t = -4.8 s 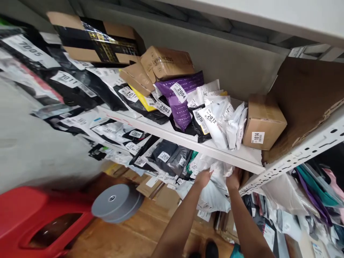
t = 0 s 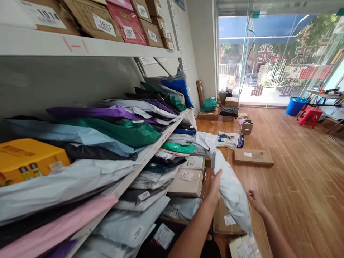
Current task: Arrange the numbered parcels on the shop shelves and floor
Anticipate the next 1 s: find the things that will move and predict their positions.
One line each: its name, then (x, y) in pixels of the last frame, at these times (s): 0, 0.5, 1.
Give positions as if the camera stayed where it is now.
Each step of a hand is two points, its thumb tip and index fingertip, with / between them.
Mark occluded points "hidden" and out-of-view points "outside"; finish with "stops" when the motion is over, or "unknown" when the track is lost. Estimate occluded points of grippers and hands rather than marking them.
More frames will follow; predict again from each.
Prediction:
pale grey-white mailer bag: hidden (208, 142) (224, 118)
right hand: (244, 191)/(242, 194) (216, 157)/(208, 162) (229, 125)/(226, 128)

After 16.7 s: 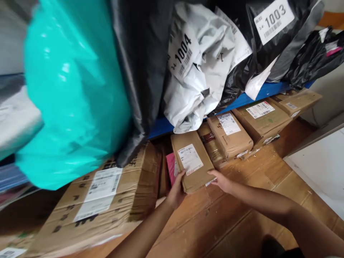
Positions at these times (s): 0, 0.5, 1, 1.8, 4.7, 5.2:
small cardboard box with white label: (192, 161) (190, 160) (195, 156) (189, 154) (204, 158) (204, 158)
cardboard box with black printed characters: (102, 201) (102, 201) (102, 201) (102, 201) (132, 198) (184, 171)
left hand: (187, 171)/(193, 168) (188, 173)/(193, 170) (192, 163)/(195, 158) (189, 160)/(195, 157) (101, 240)/(109, 223) (169, 207)/(165, 179)
right hand: (207, 171)/(205, 170) (206, 178)/(213, 162) (243, 142)/(238, 143) (231, 146)/(253, 136) (165, 198)/(170, 194) (201, 183)/(205, 178)

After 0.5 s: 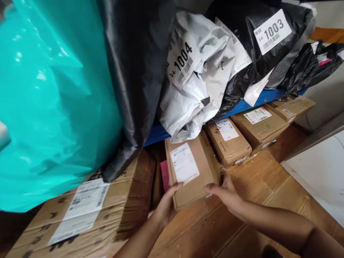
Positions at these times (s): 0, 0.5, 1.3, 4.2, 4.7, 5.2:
small cardboard box with white label: (188, 169) (193, 164) (186, 162) (203, 167) stops
cardboard box with black printed characters: (89, 211) (89, 211) (89, 211) (123, 214) (181, 181) (173, 181)
left hand: (185, 183)/(190, 179) (189, 172)/(192, 166) (186, 168)/(193, 165) outside/(94, 244) (164, 223)/(160, 190) (138, 206)/(148, 191)
right hand: (205, 188)/(212, 171) (242, 149)/(237, 150) (230, 153)/(252, 142) (160, 212)/(165, 206) (198, 193)/(202, 187) outside/(164, 243)

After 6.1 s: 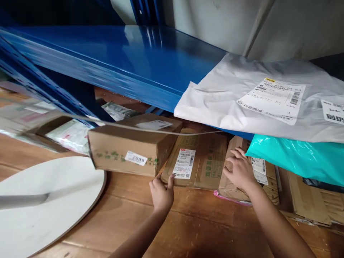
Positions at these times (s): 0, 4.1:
cardboard box with black printed characters: (252, 174) (246, 179)
left hand: (172, 175)/(165, 177) (134, 148)/(120, 141)
right hand: (224, 167)/(226, 162) (213, 169)/(211, 170)

